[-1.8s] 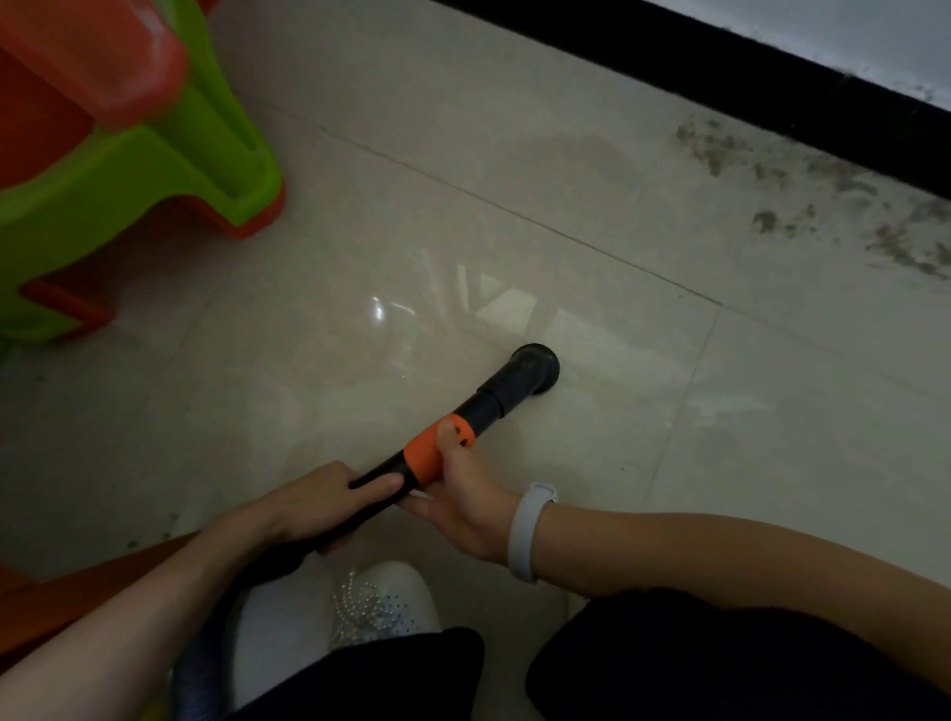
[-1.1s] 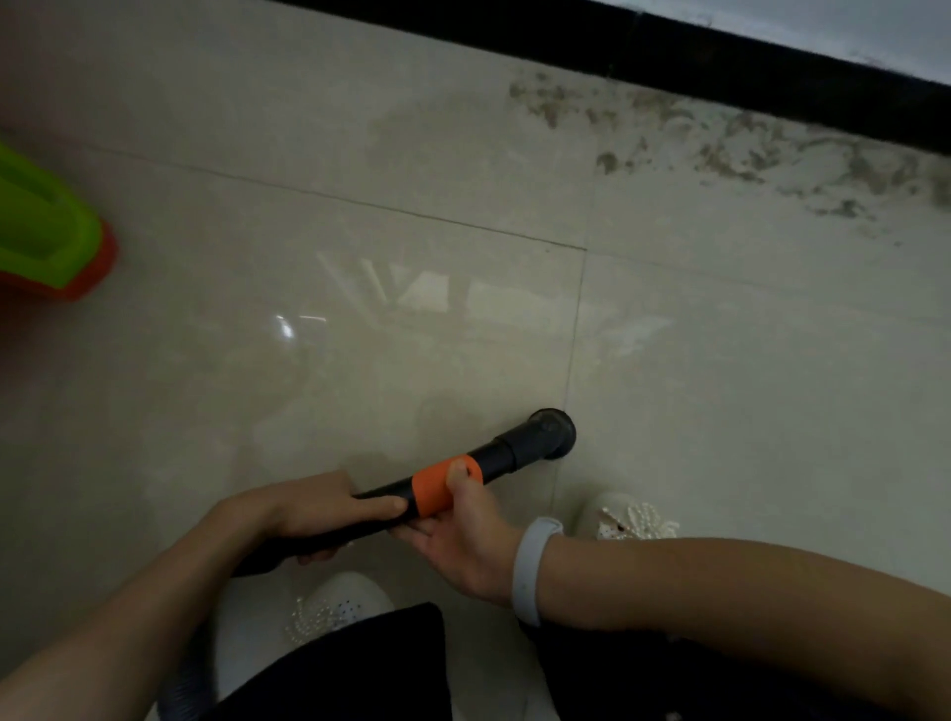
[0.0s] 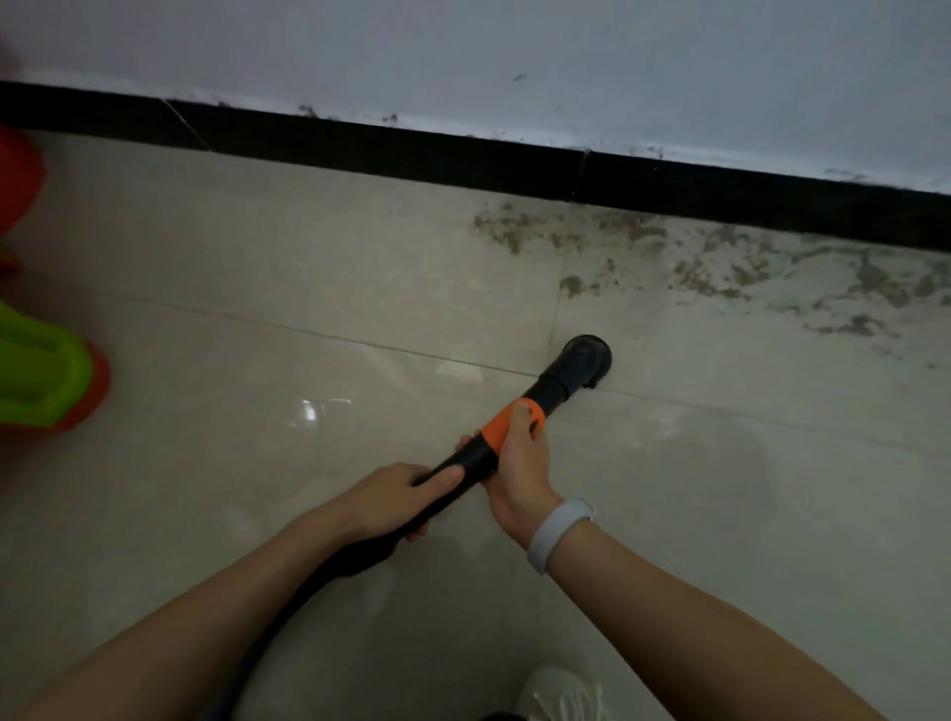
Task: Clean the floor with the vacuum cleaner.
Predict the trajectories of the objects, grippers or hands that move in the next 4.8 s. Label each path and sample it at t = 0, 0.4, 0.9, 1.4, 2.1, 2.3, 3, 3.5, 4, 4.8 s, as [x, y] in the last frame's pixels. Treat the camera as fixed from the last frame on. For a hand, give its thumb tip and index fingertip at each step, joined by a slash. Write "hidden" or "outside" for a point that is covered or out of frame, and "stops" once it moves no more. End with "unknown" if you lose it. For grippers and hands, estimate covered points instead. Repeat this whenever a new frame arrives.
black and orange vacuum cleaner wand with hose: [501, 433] [481, 347] [547, 328] [399, 299] [436, 283] [459, 290] [430, 263] [418, 253] [394, 265] [396, 250]
left hand: [464, 463]/[447, 506] [443, 379]/[417, 418] [505, 358]/[483, 394] [358, 328]/[361, 377] [396, 354]/[390, 400] [409, 358]/[397, 400] [396, 348]/[393, 375] [385, 347]/[385, 376] [371, 357]/[363, 385] [374, 337]/[372, 375]
right hand: [509, 405]/[499, 419] [491, 320]/[477, 340] [555, 308]/[547, 324] [372, 293]/[373, 314] [416, 277]/[415, 299] [439, 281]/[440, 301] [405, 263]/[409, 285] [387, 263]/[396, 278] [375, 261]/[378, 287] [375, 250]/[379, 273]

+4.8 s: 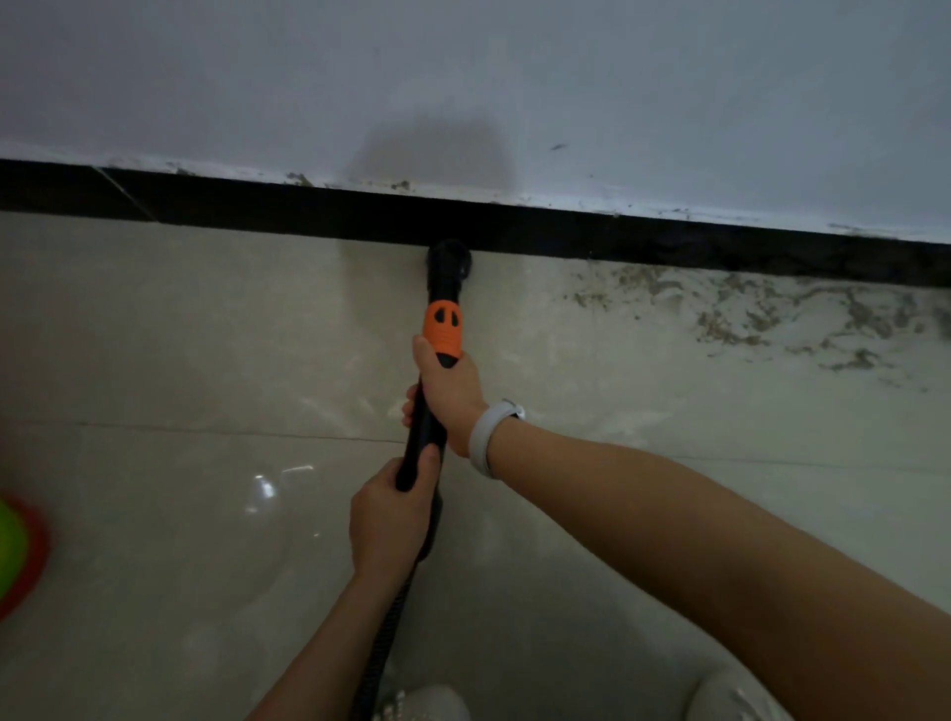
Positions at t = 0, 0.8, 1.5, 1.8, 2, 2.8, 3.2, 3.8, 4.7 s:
black and orange vacuum cleaner wand with hose: [443, 340] [687, 343] [609, 350] [565, 375] [620, 377] [629, 384] [695, 461] [697, 367] [752, 395]
left hand: [430, 445]/[431, 489] [644, 419]/[612, 456] [558, 506]/[524, 504] [525, 542]/[501, 551] [567, 536]/[540, 542] [549, 523]/[528, 537] [573, 557]/[547, 553] [610, 471]/[580, 490] [645, 508]/[600, 495]
right hand: [417, 342]/[426, 368] [653, 333]/[643, 357] [565, 340]/[566, 369] [524, 366]/[528, 396] [575, 363]/[572, 392] [586, 370]/[584, 398] [644, 431]/[634, 460] [659, 347]/[648, 379] [709, 374]/[698, 401]

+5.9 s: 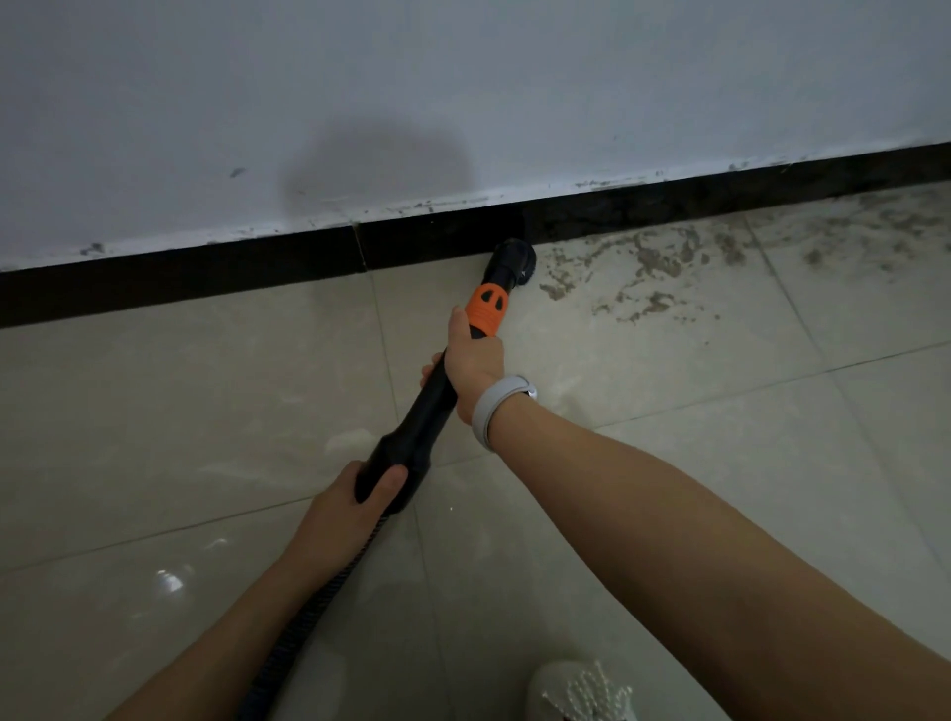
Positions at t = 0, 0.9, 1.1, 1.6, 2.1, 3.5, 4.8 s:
black and orange vacuum cleaner wand with hose: [481, 320] [600, 282] [621, 275] [668, 259] [583, 295] [548, 298] [483, 347]
left hand: [400, 464]/[391, 471] [508, 381]/[483, 389] [528, 373]/[501, 380] [581, 343]/[543, 353] [456, 403]/[427, 412] [455, 411]/[437, 420] [357, 487]/[370, 505]
right hand: [451, 312]/[450, 337] [571, 270]/[565, 297] [593, 263]/[589, 289] [638, 241]/[628, 275] [546, 280]/[535, 306] [520, 287]/[511, 316] [454, 335]/[455, 368]

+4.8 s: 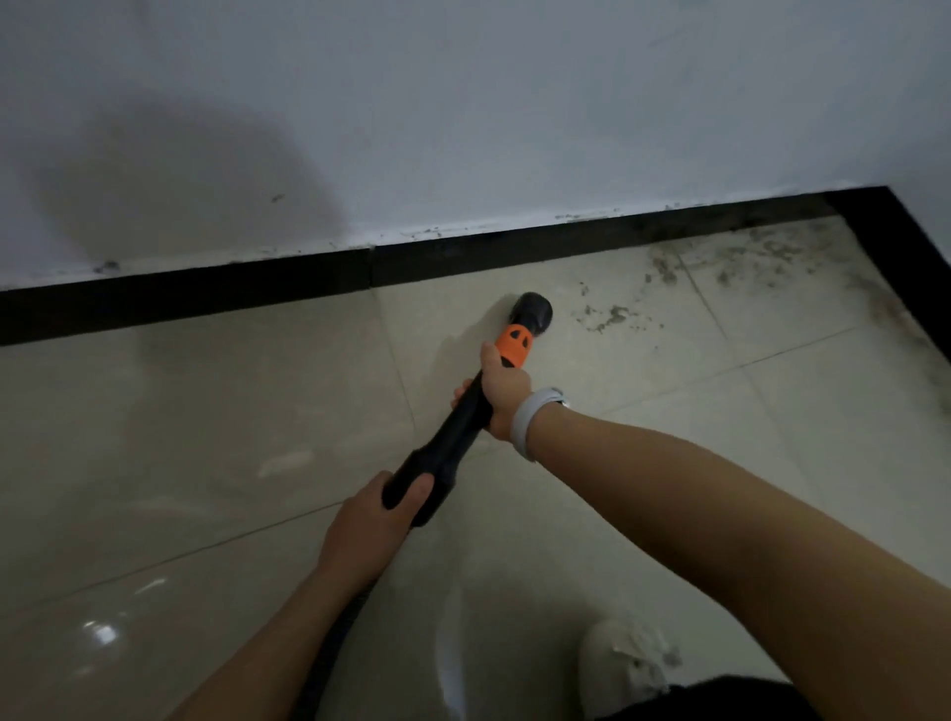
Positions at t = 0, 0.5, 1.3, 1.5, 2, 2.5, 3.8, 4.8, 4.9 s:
black and orange vacuum cleaner wand with hose: [510, 354] [528, 341] [676, 297] [655, 294] [582, 331] [650, 390] [716, 416] [757, 329] [759, 327]
left hand: [426, 477]/[413, 499] [457, 457]/[430, 483] [686, 392]/[619, 418] [659, 394]/[593, 421] [578, 459]/[536, 475] [651, 541]/[608, 550] [685, 546]/[647, 549] [709, 417]/[665, 422] [710, 414]/[666, 417]
right hand: [477, 344]/[476, 373] [493, 333]/[487, 363] [633, 291]/[621, 318] [617, 287]/[604, 315] [553, 328]/[546, 355] [614, 391]/[619, 415] [678, 409]/[682, 433] [722, 316]/[715, 340] [725, 314]/[714, 337]

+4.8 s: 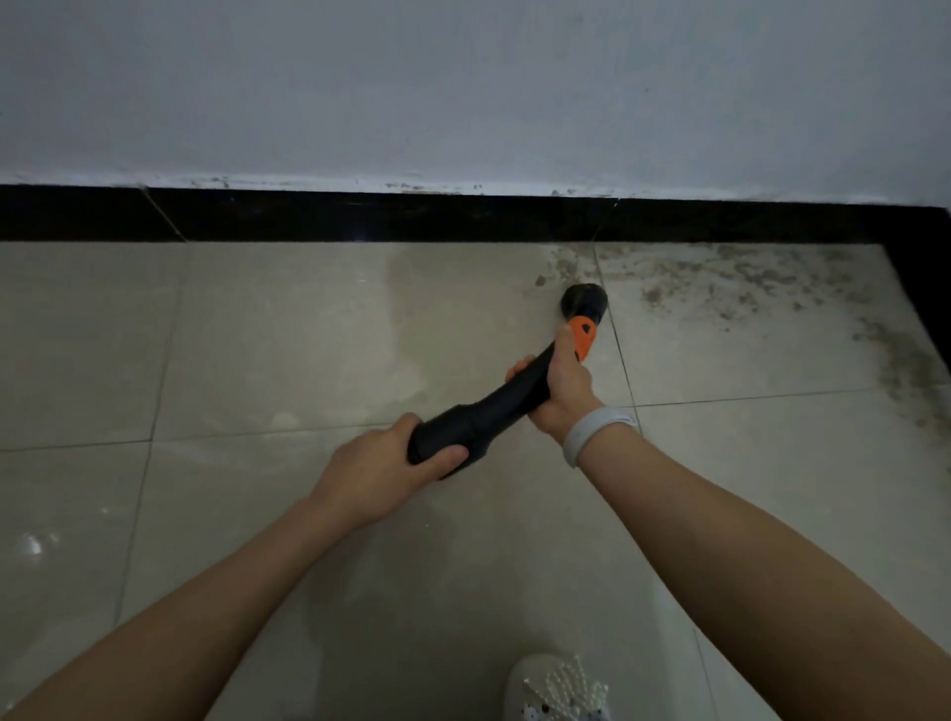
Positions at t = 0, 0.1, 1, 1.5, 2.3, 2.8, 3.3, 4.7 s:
black and orange vacuum cleaner wand with hose: [576, 346] [584, 345] [599, 349] [596, 299] [512, 304] [502, 320] [587, 446] [723, 359]
left hand: [461, 445]/[423, 442] [466, 442]/[427, 436] [489, 461]/[450, 429] [498, 388]/[456, 370] [404, 408]/[372, 388] [407, 443]/[373, 429] [432, 551]/[413, 523] [601, 417]/[551, 412]
right hand: [553, 326]/[536, 355] [559, 324]/[541, 352] [583, 332]/[561, 363] [591, 285]/[565, 314] [493, 290]/[474, 320] [480, 304]/[462, 333] [557, 417]/[535, 441] [680, 335]/[657, 359]

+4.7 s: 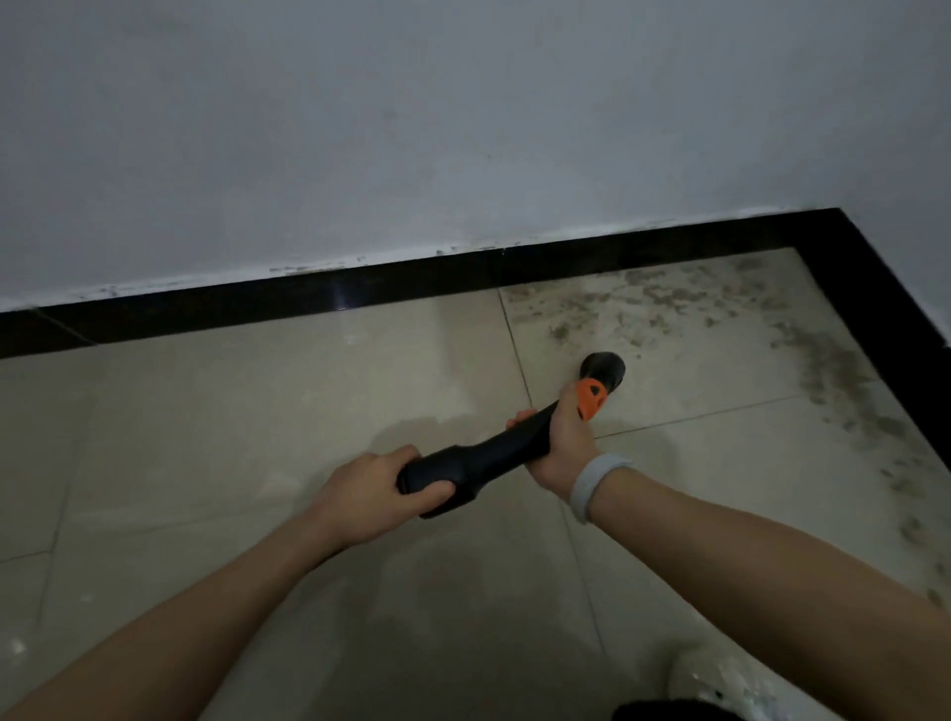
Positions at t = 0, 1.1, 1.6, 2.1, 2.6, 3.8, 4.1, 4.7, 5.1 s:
black and orange vacuum cleaner wand with hose: [584, 406] [696, 437] [660, 384] [689, 389] [627, 377] [542, 376] [567, 438] [522, 364] [550, 356]
left hand: [446, 488]/[421, 480] [630, 533]/[594, 505] [590, 473]/[564, 454] [620, 471]/[588, 453] [576, 483]/[551, 470] [516, 496]/[487, 482] [546, 581]/[509, 551] [501, 483]/[473, 471] [523, 467]/[495, 455]
right hand: [555, 382]/[534, 408] [658, 420]/[650, 447] [624, 367]/[614, 393] [657, 369]/[644, 396] [595, 366]/[588, 393] [514, 370]/[511, 398] [535, 435]/[534, 460] [495, 359]/[493, 385] [526, 352]/[521, 378]

